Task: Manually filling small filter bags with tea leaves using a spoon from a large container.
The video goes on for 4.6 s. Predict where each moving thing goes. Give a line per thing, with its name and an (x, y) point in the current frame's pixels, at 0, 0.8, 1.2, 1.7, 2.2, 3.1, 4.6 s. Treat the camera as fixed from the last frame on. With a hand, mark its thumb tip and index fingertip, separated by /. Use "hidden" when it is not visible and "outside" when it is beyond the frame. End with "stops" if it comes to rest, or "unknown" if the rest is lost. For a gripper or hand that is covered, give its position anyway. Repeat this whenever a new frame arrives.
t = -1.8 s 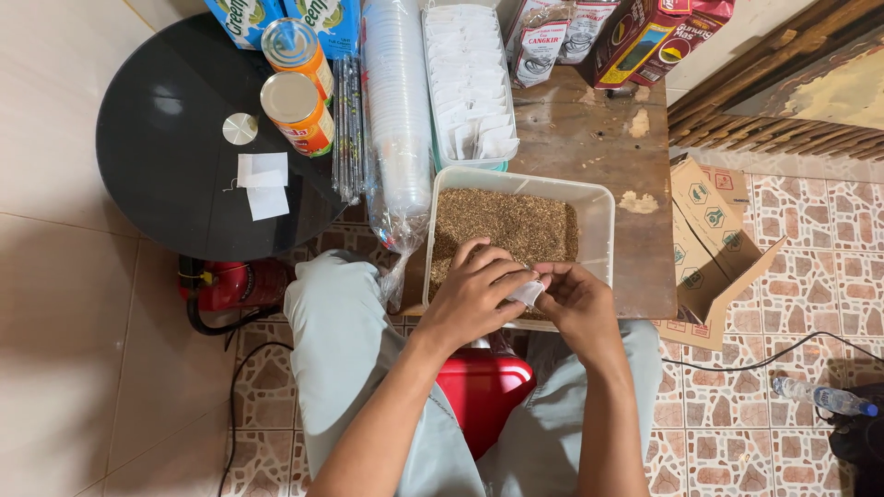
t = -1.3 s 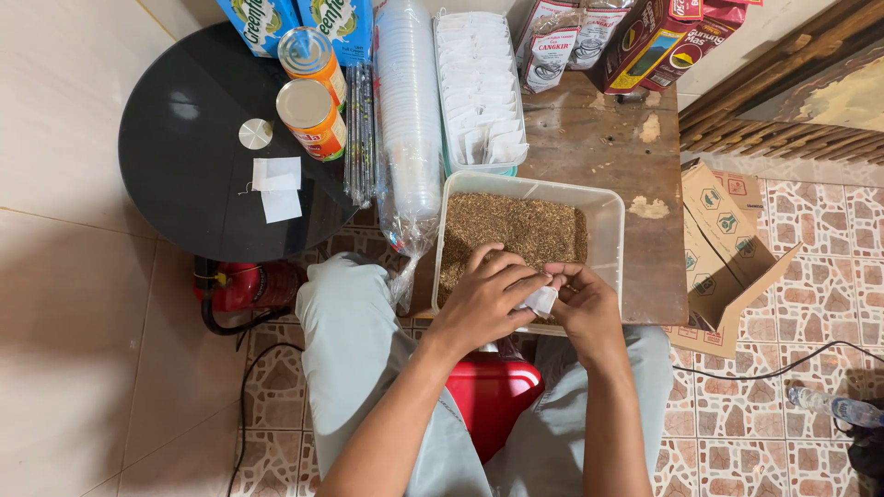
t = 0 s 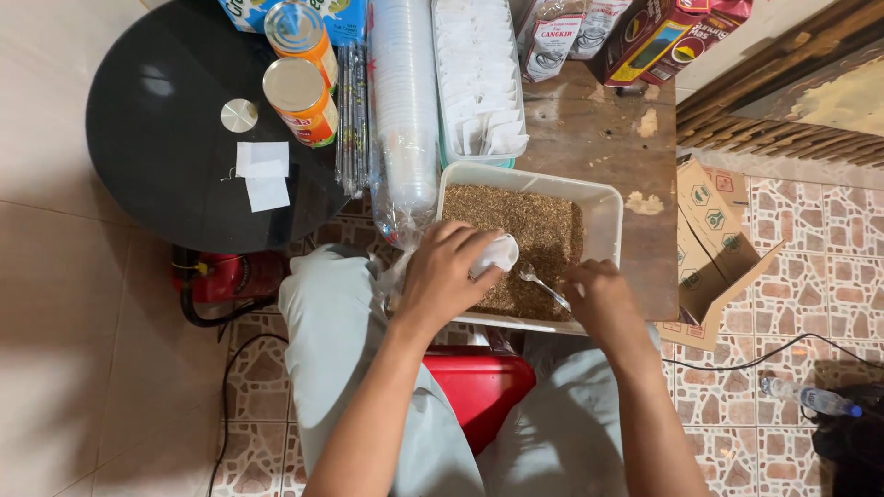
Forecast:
white paper filter bag: (497, 254) (493, 251) (497, 255) (496, 256) (497, 259) (510, 272) (481, 242)
metal spoon: (551, 291) (556, 271) (577, 257) (543, 272) (571, 266) (565, 279) (529, 278)
left hand: (500, 267)/(503, 236) (496, 265)/(494, 234) (499, 268)/(499, 236) (498, 270)/(499, 239) (501, 272)/(500, 240) (517, 288)/(518, 256) (492, 259)/(485, 221)
right hand: (564, 285)/(561, 277) (560, 284)/(562, 278) (594, 266)/(591, 267) (552, 266)/(544, 280) (598, 261)/(588, 281) (582, 271)/(573, 269) (560, 264)/(544, 267)

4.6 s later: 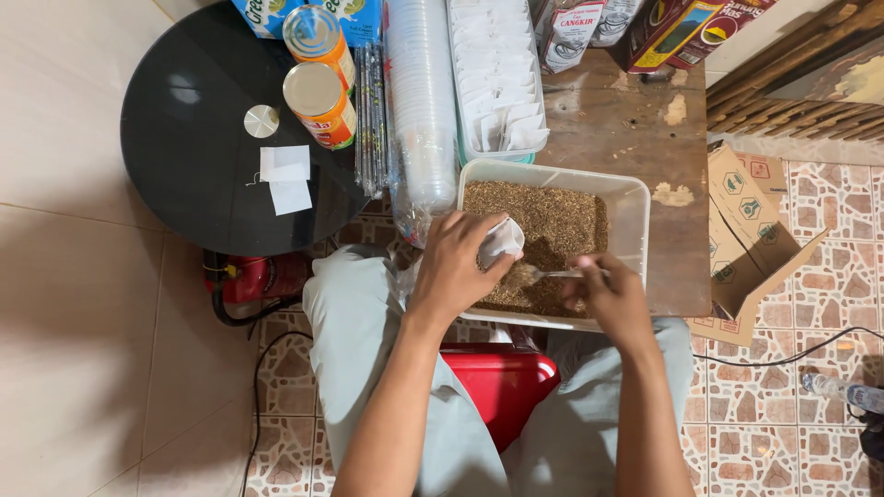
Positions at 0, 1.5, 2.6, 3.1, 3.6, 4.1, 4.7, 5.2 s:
white paper filter bag: (503, 240) (532, 267) (509, 243) (511, 244) (513, 250) (528, 259) (522, 252) (522, 246)
metal spoon: (552, 275) (595, 265) (553, 278) (558, 274) (596, 262) (600, 261) (635, 275) (618, 294)
left hand: (514, 257)/(506, 218) (540, 284)/(540, 248) (520, 263)/(513, 220) (519, 264)/(513, 223) (520, 267)/(518, 228) (531, 275)/(533, 241) (533, 268)/(528, 230) (534, 264)/(529, 223)
right hand: (585, 260)/(568, 263) (613, 245)/(610, 232) (572, 265)/(568, 254) (577, 261)/(573, 251) (649, 252)/(635, 241) (629, 249)/(626, 233) (674, 272)/(683, 260) (643, 292)/(662, 295)

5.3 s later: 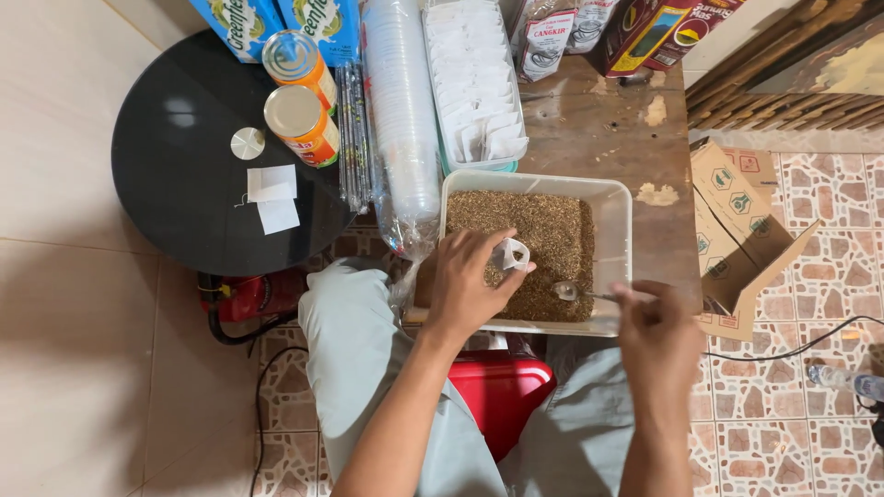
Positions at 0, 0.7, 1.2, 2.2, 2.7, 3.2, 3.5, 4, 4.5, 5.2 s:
white paper filter bag: (511, 255) (539, 265) (540, 275) (535, 265) (542, 270) (541, 269) (561, 262) (490, 233) (470, 220) (471, 228)
metal spoon: (599, 297) (590, 299) (582, 301) (582, 301) (582, 301) (582, 301) (582, 301) (582, 301) (522, 282) (509, 285)
left hand: (523, 272)/(515, 231) (534, 273)/(530, 250) (527, 268)/(529, 267) (524, 265)/(525, 260) (525, 265)/(528, 261) (519, 258)/(522, 262) (479, 261)/(516, 232) (479, 239)/(484, 225) (461, 226)/(465, 209) (467, 227)/(467, 210)
right hand: (613, 296)/(629, 293) (553, 267)/(559, 266) (569, 263)/(566, 262) (550, 270)/(550, 271) (569, 265)/(565, 264) (563, 269)/(559, 266) (579, 262)/(574, 264) (619, 296)/(643, 288) (587, 283)/(590, 281) (559, 285)/(566, 284)

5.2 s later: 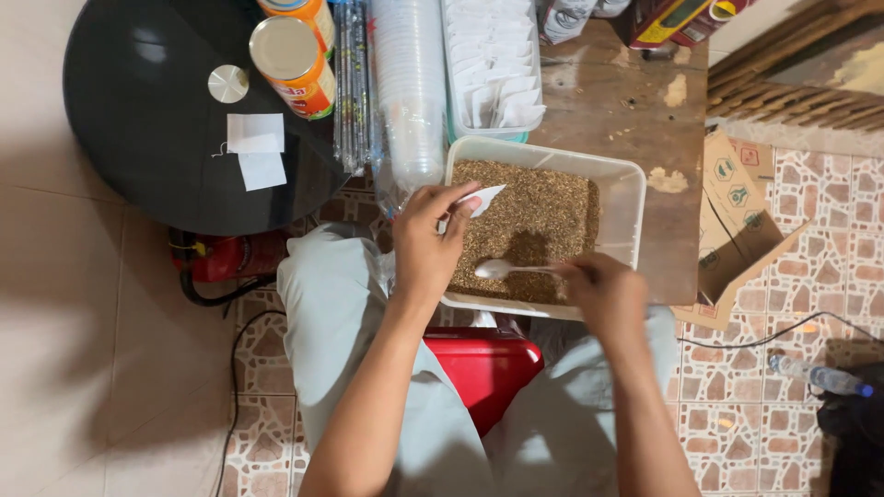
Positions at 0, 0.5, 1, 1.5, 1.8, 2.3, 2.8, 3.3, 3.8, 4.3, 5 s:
metal spoon: (528, 269) (616, 293) (638, 223) (605, 228) (634, 187) (549, 241) (548, 225) (512, 282) (604, 222) (561, 214) (566, 263)
left hand: (473, 200)/(476, 181) (477, 202)/(472, 187) (474, 204)/(469, 191) (474, 201)/(467, 189) (469, 199)/(461, 187) stops
right hand: (559, 267)/(566, 266) (629, 283)/(629, 281) (624, 216)/(633, 220) (596, 207)/(602, 213) (648, 195)/(658, 200) (546, 277)/(547, 282) (539, 245)/(543, 251) (541, 305)/(548, 306) (580, 248)/(586, 252) (523, 221)/(525, 226) (553, 285)/(560, 290)

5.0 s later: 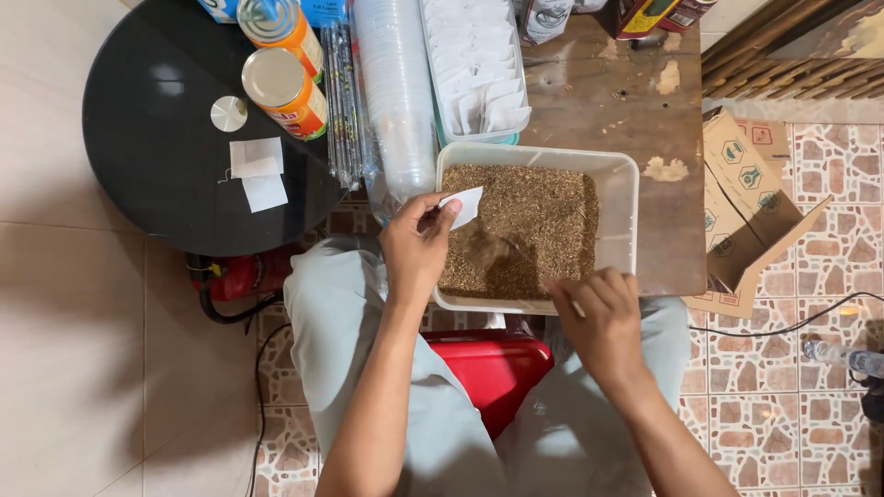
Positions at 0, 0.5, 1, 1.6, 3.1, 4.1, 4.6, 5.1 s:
metal spoon: (526, 265) (521, 248) (507, 228) (529, 259) (500, 246) (594, 233) (563, 275) (592, 252)
right hand: (551, 284)/(558, 288) (541, 267)/(546, 270) (520, 242)/(531, 250) (550, 267)/(562, 269) (512, 262)/(521, 265) (608, 249)/(608, 259) (577, 297)/(580, 305) (598, 274)/(599, 286)

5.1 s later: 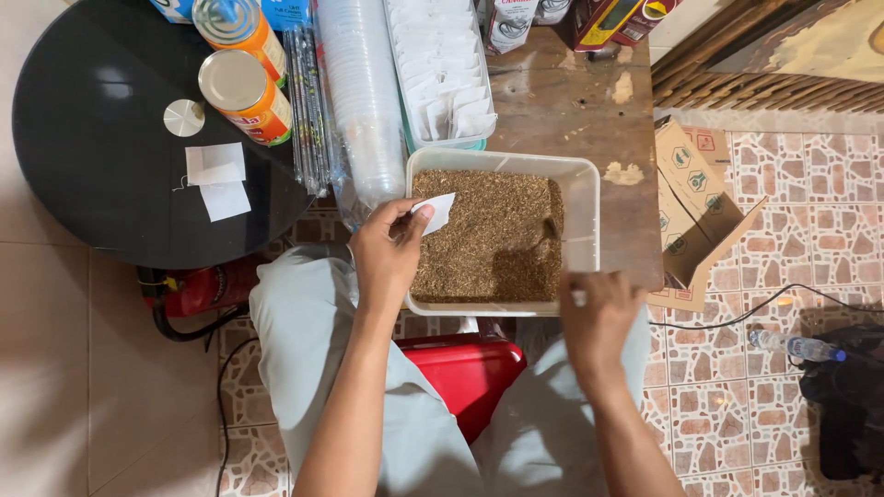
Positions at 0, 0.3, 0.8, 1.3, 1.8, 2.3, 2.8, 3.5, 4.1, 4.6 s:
white paper filter bag: (434, 213) (435, 211) (435, 214) (439, 211) (484, 238) (475, 219) (508, 118) (479, 126) (479, 124) (472, 119)
metal spoon: (559, 253) (484, 279) (536, 249) (571, 272) (561, 273) (551, 273) (538, 273) stops
left hand: (428, 211)/(421, 205) (427, 209)/(422, 202) (430, 210)/(424, 203) (431, 212)/(426, 199) (474, 227)/(473, 213) (461, 240)/(455, 210) (454, 235)/(453, 198) (449, 227)/(449, 193) (453, 228)/(453, 196) (456, 221)/(457, 197)
right hand: (566, 274)/(568, 286) (500, 301)/(505, 312) (549, 266)/(554, 273) (590, 283)/(599, 281) (490, 264)/(502, 249) (473, 247)/(483, 241) (512, 123)/(522, 126) (494, 133)/(486, 127) (490, 137)/(490, 132) (510, 129)/(514, 107)

